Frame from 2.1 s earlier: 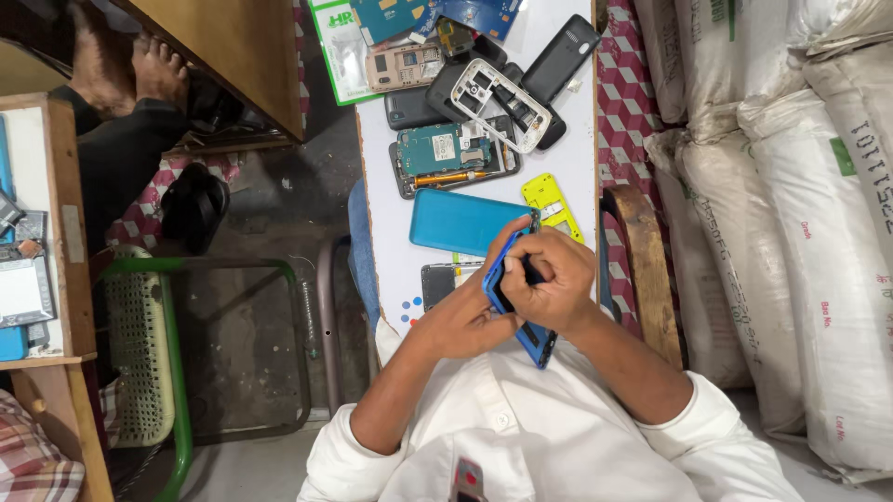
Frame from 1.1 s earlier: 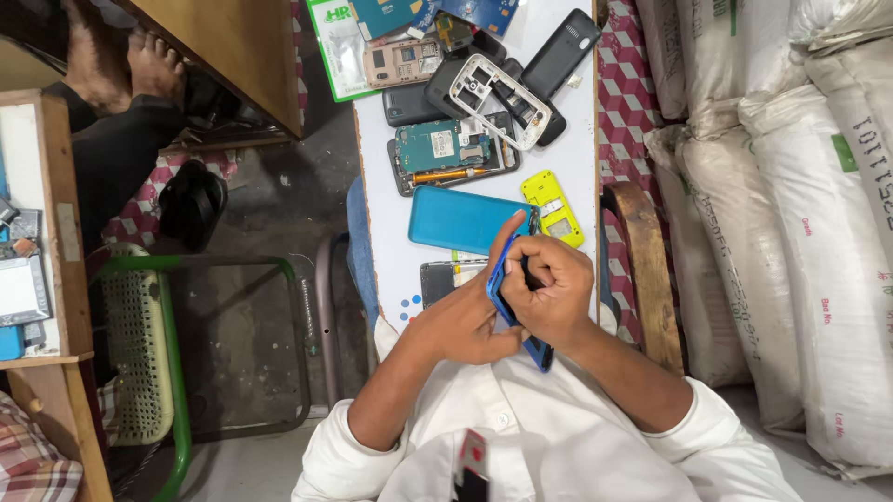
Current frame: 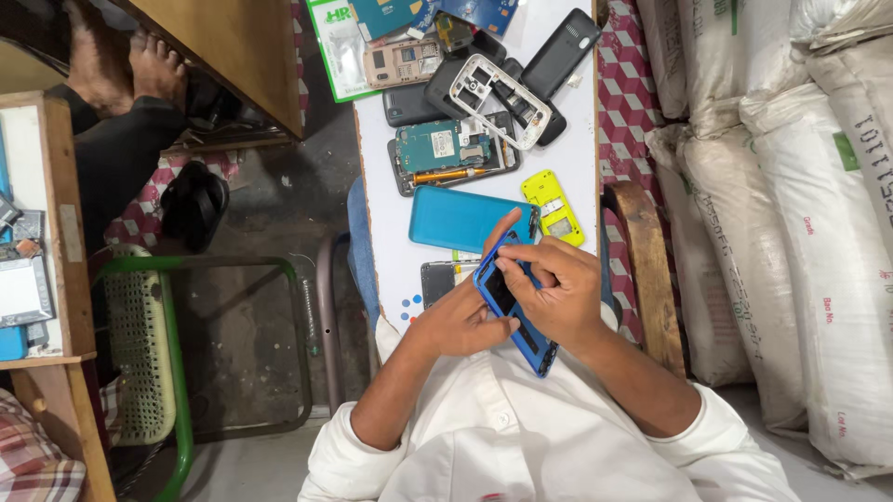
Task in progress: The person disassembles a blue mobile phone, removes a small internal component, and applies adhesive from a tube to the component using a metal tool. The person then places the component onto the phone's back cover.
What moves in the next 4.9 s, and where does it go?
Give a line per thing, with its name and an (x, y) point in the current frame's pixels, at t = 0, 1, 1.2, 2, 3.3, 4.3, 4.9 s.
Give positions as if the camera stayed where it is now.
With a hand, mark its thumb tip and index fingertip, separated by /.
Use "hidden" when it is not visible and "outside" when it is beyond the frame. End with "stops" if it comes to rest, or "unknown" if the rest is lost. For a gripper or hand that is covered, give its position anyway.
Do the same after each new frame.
left hand: (508, 323)/(538, 264) (501, 319)/(530, 239) (499, 317)/(535, 251) (496, 313)/(532, 260) (492, 307)/(533, 246) (495, 298)/(519, 268) (499, 295)/(508, 286)
right hand: (502, 262)/(506, 245) (504, 255)/(507, 245) (507, 256)/(506, 239) (502, 253)/(507, 247) (519, 244)/(519, 234) (508, 256)/(508, 246) (505, 258)/(506, 249)

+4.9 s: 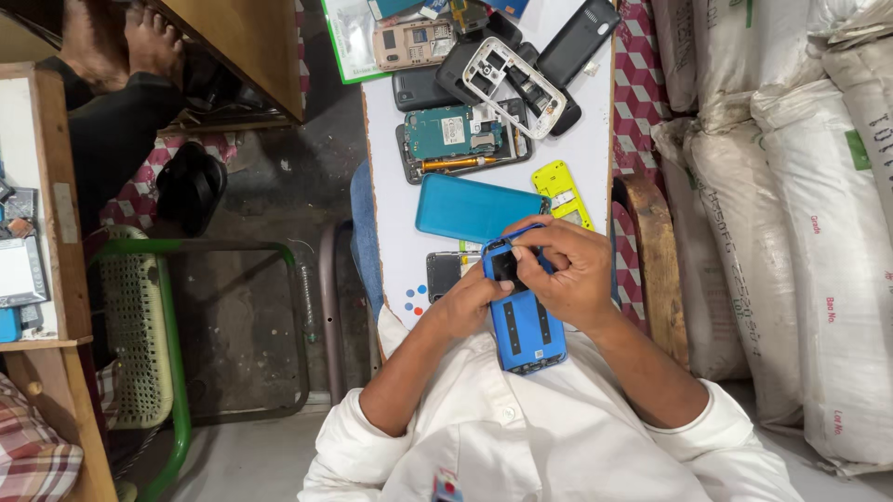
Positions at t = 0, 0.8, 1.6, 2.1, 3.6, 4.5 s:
left hand: (506, 288)/(515, 279) (506, 286)/(536, 244) (509, 278)/(529, 257) (509, 280)/(531, 258) (516, 277)/(551, 239) (510, 281)/(544, 215)
right hand: (517, 251)/(518, 241) (520, 244)/(520, 232) (520, 235)/(516, 231) (521, 232)/(515, 230) (531, 225)/(522, 234) (538, 239)/(519, 234)

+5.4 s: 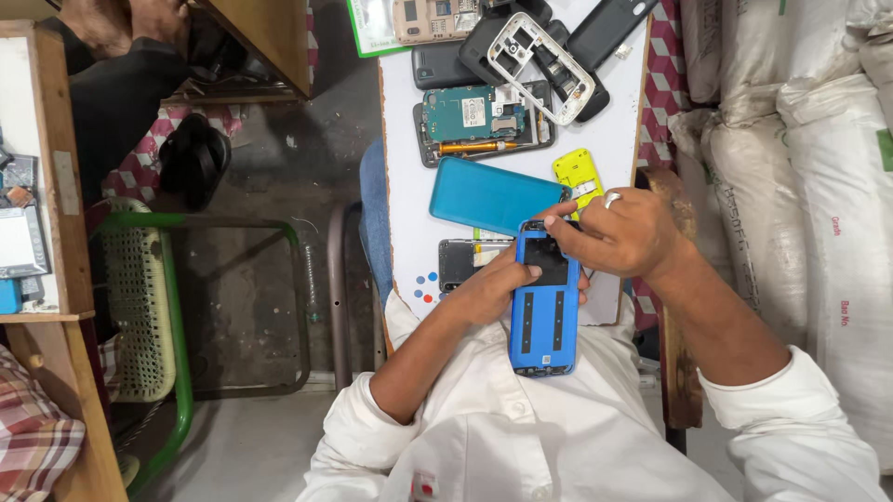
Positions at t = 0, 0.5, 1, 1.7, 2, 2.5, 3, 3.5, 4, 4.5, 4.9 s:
blue phone back cover: (546, 297) (549, 298) (552, 297) (553, 299) (554, 299) (553, 301) (553, 298) (553, 298) (551, 298) (525, 279) (496, 271)
small black phone component: (536, 226) (537, 225) hidden hidden hidden hidden hidden hidden (547, 227) (587, 192) (611, 209)
left hand: (533, 280)/(573, 205) (542, 272)/(580, 247) (530, 281)/(572, 207) (539, 274)/(576, 257) (540, 272)/(573, 253) (538, 275)/(578, 259) (539, 271)/(577, 252) (540, 272)/(574, 260) (536, 273)/(576, 243) (515, 248)/(532, 185) (497, 241)/(511, 183)
right hand: (569, 229)/(550, 223) (554, 224)/(558, 222) (558, 260)/(539, 232) (548, 239)/(552, 222) (550, 228)/(554, 222) (553, 243)/(543, 234) (552, 238)/(542, 224) (542, 234)/(542, 221) (560, 224)/(558, 220) (599, 189)/(595, 185) (622, 207)/(620, 206)

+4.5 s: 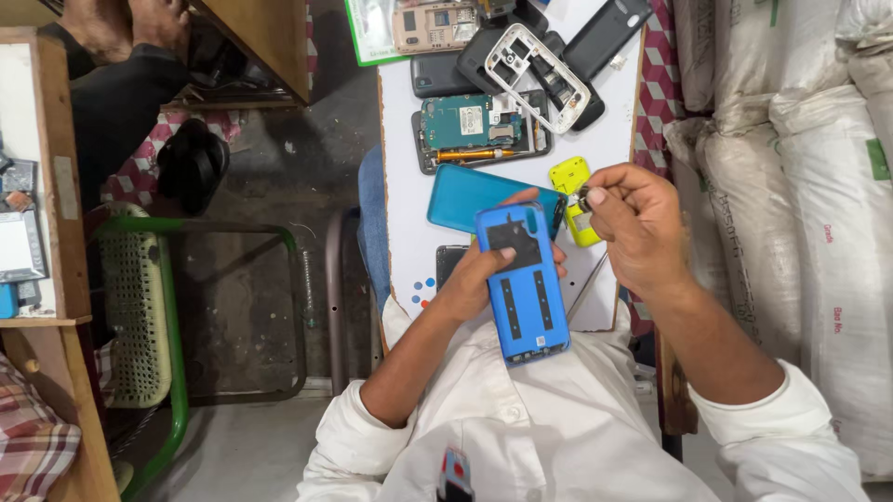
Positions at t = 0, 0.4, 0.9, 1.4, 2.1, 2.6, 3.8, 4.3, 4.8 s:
blue phone back cover: (522, 283) (500, 275) (500, 274) (470, 138) (420, 238) (538, 309) stops
teal phone back cover: (488, 198) (488, 198) (488, 198) (488, 198) (488, 198) (488, 198) (504, 189) (539, 287) (500, 249)
small black phone component: (585, 198) (609, 215) (600, 228) (594, 238) (588, 238) (609, 238) (616, 245) (588, 243) (584, 223)
left hand: (513, 253)/(531, 191) (496, 246)/(510, 188) (501, 246)/(519, 209) (460, 121)/(444, 92) (437, 174)/(507, 173) (566, 291)/(561, 266) (442, 158)/(441, 153) (514, 253)/(519, 212) (483, 217)/(476, 173)
right hand: (596, 194)/(592, 191) (619, 212)/(617, 211) (608, 224)/(606, 221) (599, 235)/(598, 233) (594, 239)/(593, 233) (617, 237)/(616, 234) (624, 245)/(622, 243) (573, 245)/(576, 237) (599, 221)/(594, 225)

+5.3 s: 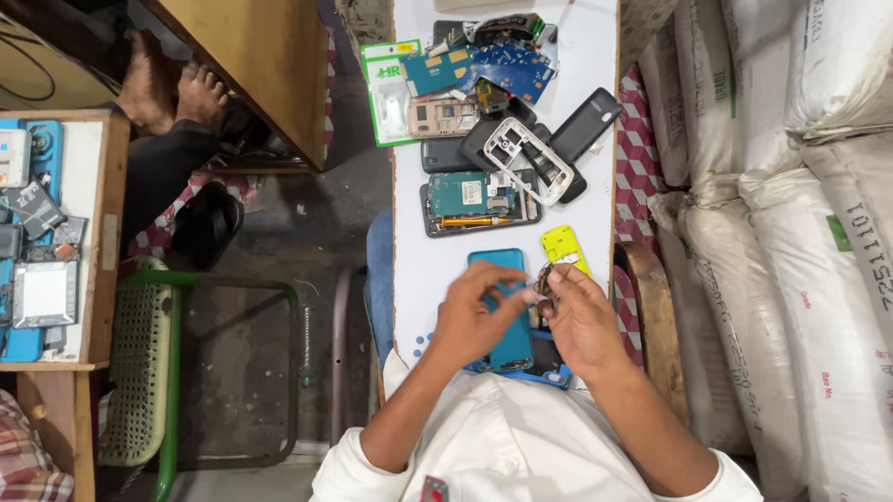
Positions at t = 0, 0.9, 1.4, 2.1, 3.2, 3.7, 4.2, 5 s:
small black phone component: (544, 282) (536, 291) (537, 296) (535, 299) (529, 227) stops
left hand: (528, 295)/(523, 276) (534, 303)/(528, 302) (529, 300)/(533, 290) (523, 297)/(531, 299) (471, 294)/(473, 288) outside unknown
right hand: (559, 276)/(552, 272) (548, 288)/(542, 281) (549, 294)/(539, 289) (549, 296)/(541, 290) (552, 244)/(549, 232) (545, 308)/(524, 277) (554, 233)/(545, 216) (533, 23)/(544, 1)

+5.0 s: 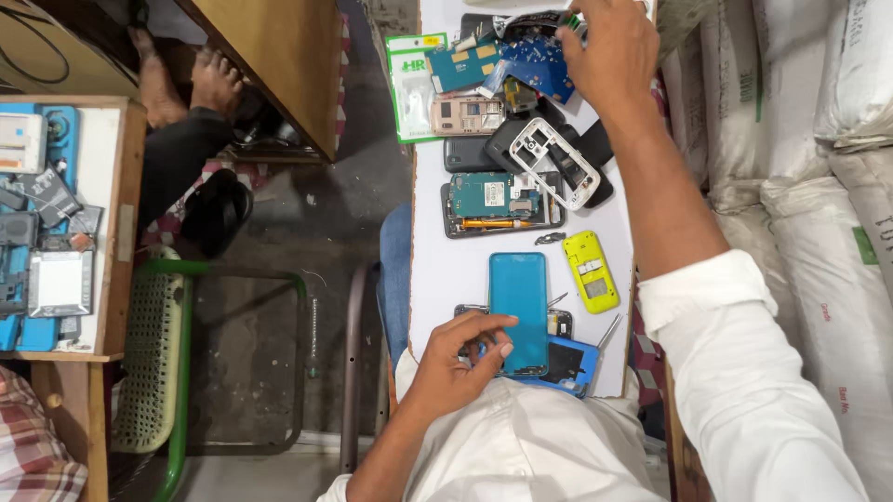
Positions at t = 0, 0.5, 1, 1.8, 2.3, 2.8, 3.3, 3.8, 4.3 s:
black adhesive tube: (541, 24) (547, 280) (551, 320) (553, 348) (544, 352) (547, 340) (532, 340) (534, 344) (543, 353)
left hand: (505, 348)/(513, 320) (509, 307)/(465, 251) (537, 336)/(529, 310) (554, 362)/(550, 336) (554, 364)/(545, 343) (532, 350)/(533, 330) (525, 338)/(529, 327) (531, 359)/(524, 314) (536, 367)/(535, 340)
right hand: (566, 28)/(579, 6) (580, 286)/(589, 288) (587, 331)/(596, 323) (562, 342)/(566, 339) (558, 344)/(563, 346) (548, 355)/(553, 330) (549, 345)/(549, 335) (562, 347)/(552, 335) (557, 350)/(541, 323)

